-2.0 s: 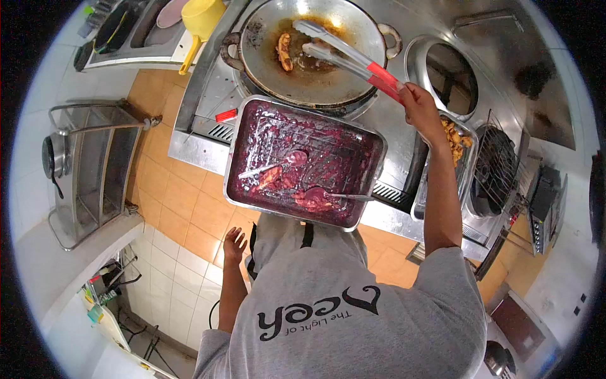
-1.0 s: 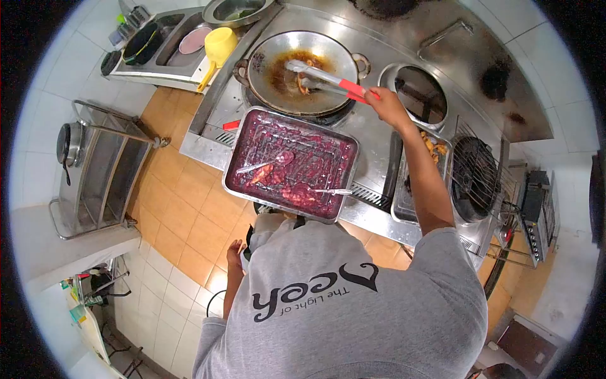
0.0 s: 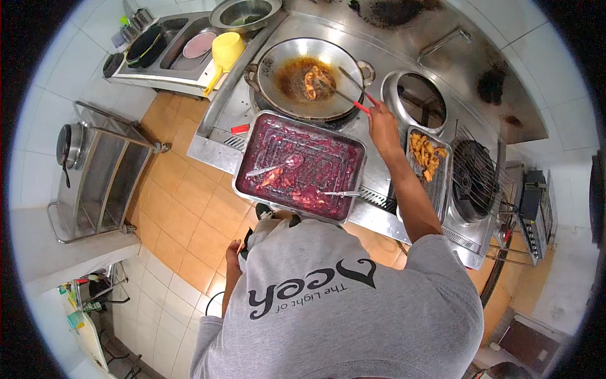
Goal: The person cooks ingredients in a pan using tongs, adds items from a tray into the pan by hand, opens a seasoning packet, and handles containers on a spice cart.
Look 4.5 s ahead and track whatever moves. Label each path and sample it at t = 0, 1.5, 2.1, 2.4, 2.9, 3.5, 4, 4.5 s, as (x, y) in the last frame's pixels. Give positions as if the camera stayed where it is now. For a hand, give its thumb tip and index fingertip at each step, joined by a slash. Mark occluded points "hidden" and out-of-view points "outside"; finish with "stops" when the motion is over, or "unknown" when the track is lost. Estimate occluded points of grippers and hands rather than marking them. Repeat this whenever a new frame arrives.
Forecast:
red-handled metal tongs: (350, 93) (343, 106) (351, 113) (341, 111) (342, 108) (329, 96) (332, 100) (326, 104)
golden fried banana piece: (310, 85) (311, 91) (312, 103) (307, 97) (308, 100) (291, 93) stops
left hand: (233, 242)/(238, 236) (213, 229)/(216, 227) (217, 224)/(220, 222) (224, 237)/(228, 236) (237, 230)/(241, 230) (238, 236)/(242, 234) (230, 247)/(232, 243) (230, 254)/(232, 250)
right hand: (371, 115)/(373, 109) (373, 129)/(371, 113) (386, 130)/(382, 114) (377, 131)/(374, 117) (374, 121)/(369, 117) (359, 102)/(354, 108) (358, 108)/(350, 112) (345, 118)/(343, 114)

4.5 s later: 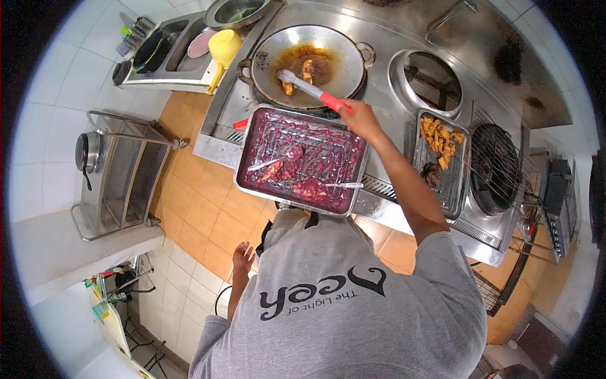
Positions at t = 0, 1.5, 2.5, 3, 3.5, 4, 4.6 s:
red-handled metal tongs: (317, 93) (305, 101) (448, 164) (474, 200) (477, 216) (458, 215) (429, 219)
golden fried banana piece: (287, 85) (290, 94) (373, 116) (422, 169) (426, 163) stops
left hand: (240, 245)/(243, 241) (224, 213)/(228, 210) (249, 205)/(251, 202) (279, 221)/(281, 219) (280, 225)/(284, 222) (257, 221)/(261, 217) (268, 199)/(278, 200)
right hand: (338, 106)/(338, 102) (335, 144)/(328, 127) (431, 197)/(433, 184) (457, 227)/(458, 220) (461, 249)/(472, 242) (442, 237)/(457, 229) (352, 191)/(355, 182)

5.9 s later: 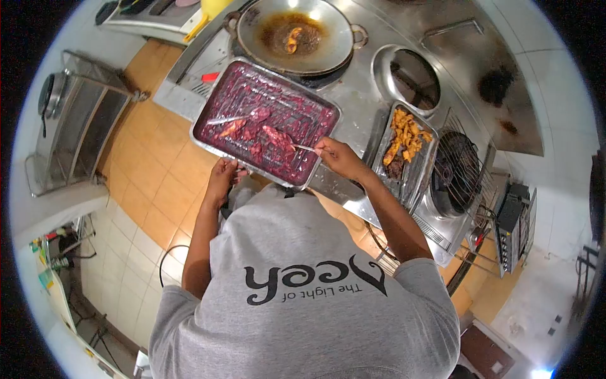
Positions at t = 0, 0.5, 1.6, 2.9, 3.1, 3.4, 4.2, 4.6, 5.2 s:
batter-coated metal spoon: (301, 147) (324, 74) (324, 42) (314, 43) (320, 31) (318, 36) (316, 37) (319, 44) (287, 135)
purple-battered banana piece: (278, 139) (308, 59) (310, 40) stops
left hand: (234, 160)/(237, 163) (235, 161)/(238, 164) (199, 161)/(203, 153) (198, 168)/(201, 158) (197, 169)/(200, 158) (196, 168)/(201, 159) (199, 164)/(204, 155) (197, 165)/(205, 158) (190, 130)/(184, 127)
right hand: (318, 151)/(318, 150) (338, 85)/(338, 84) (322, 55)/(331, 48) (321, 50)/(323, 43) (327, 41)/(330, 33) (327, 42)/(327, 35) (330, 46)/(328, 38) (334, 54)/(332, 47) (296, 154)/(295, 147)

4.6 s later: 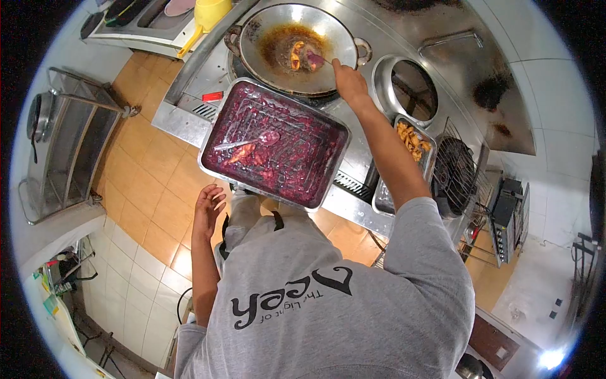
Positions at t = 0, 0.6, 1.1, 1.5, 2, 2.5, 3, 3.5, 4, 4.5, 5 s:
batter-coated metal spoon: (324, 61) (298, 161) (259, 164) (254, 164) (257, 168) (257, 171) (257, 164) (263, 176) (256, 165) (255, 163) (292, 60)
purple-battered banana piece: (242, 153) (242, 153) (240, 155) (238, 159) (238, 161) (238, 159) (238, 161) (236, 160) (236, 160) (234, 158) (285, 54)
left hand: (210, 195)/(215, 185) (200, 159)/(193, 156) (205, 156)/(204, 146) stops
right hand: (343, 73)/(340, 66) (311, 179)/(310, 172) (264, 191)/(266, 173) (268, 191)/(265, 169) (273, 190)/(264, 172) (275, 181)/(267, 172) (271, 174)/(263, 166) (288, 189)/(273, 176) (269, 179)/(261, 167) (271, 171)/(262, 165) (290, 67)/(296, 59)

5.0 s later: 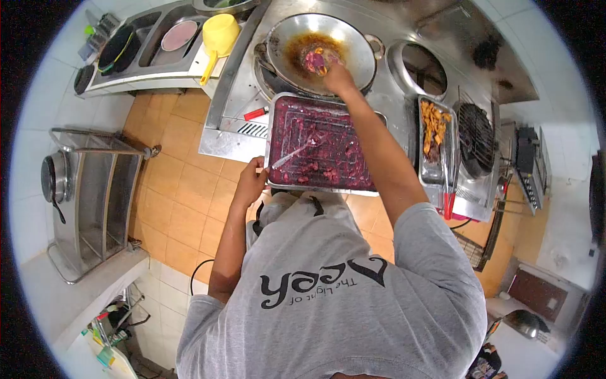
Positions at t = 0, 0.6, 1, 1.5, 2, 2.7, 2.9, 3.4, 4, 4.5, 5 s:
metal tray of purple batter: (324, 144) (318, 143) (318, 142) (320, 141) (327, 143) (332, 147) (331, 146) (334, 145) (332, 154) (330, 152) (334, 150)
batter-coated metal spoon: (324, 66) (309, 61) (308, 59) (319, 50) (356, 111) (361, 174) (362, 179) (372, 146) (346, 140) (331, 129) (331, 126)
batter-coated metal spoon: (296, 153) (296, 153) (296, 153) (296, 153) (296, 153) (302, 148) (302, 147) (297, 146) (287, 133) (278, 120) (273, 116)
purple-battered banana piece: (314, 63) (303, 60) (303, 59) (309, 58) stops
left hand: (267, 169)/(266, 162) (267, 169)/(267, 164) (267, 168)/(267, 163) (267, 167)/(267, 162) (269, 162)/(264, 150) (292, 157)/(288, 155) (289, 160)/(286, 157) (293, 159)/(290, 155) (277, 143)/(275, 144) (269, 140)/(270, 141) (271, 135)/(270, 136)
right hand: (324, 73)/(326, 66) (313, 67)/(315, 59) (315, 60)/(317, 60) (327, 55)/(326, 54) (380, 125)/(370, 113) (379, 193)/(375, 176) (377, 196)/(371, 181) (375, 165)/(378, 149) (345, 161)/(346, 147) (333, 145)/(332, 139) (338, 143)/(334, 132)

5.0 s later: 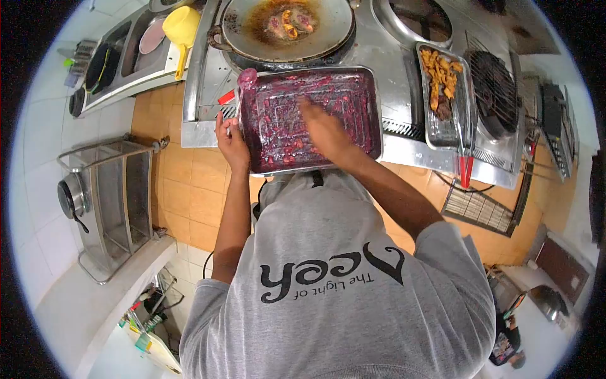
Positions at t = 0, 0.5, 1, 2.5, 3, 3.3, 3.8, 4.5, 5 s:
batter-coated metal spoon: (299, 95) (288, 95) (285, 86) (305, 126) (348, 141) (377, 107) (379, 131) (387, 131) (366, 113)
batter-coated metal spoon: (241, 97) (242, 105) (226, 107) (238, 100) (236, 97) (258, 103) (271, 116) (276, 116) (277, 119)
left hand: (235, 119)/(237, 120) (230, 123)/(234, 125) (219, 122)/(217, 115) (226, 116)/(223, 110) (226, 117)/(222, 111) (241, 116)/(242, 113) (251, 124)/(248, 125) (254, 123)/(254, 126) (255, 127)/(255, 128)
right hand: (309, 114)/(306, 100) (306, 121)/(299, 100) (297, 105)/(289, 89) (323, 141)/(320, 136) (372, 151)/(358, 132) (396, 127)/(393, 117) (406, 139)/(387, 128) (404, 159)/(394, 136) (385, 139)/(371, 117)

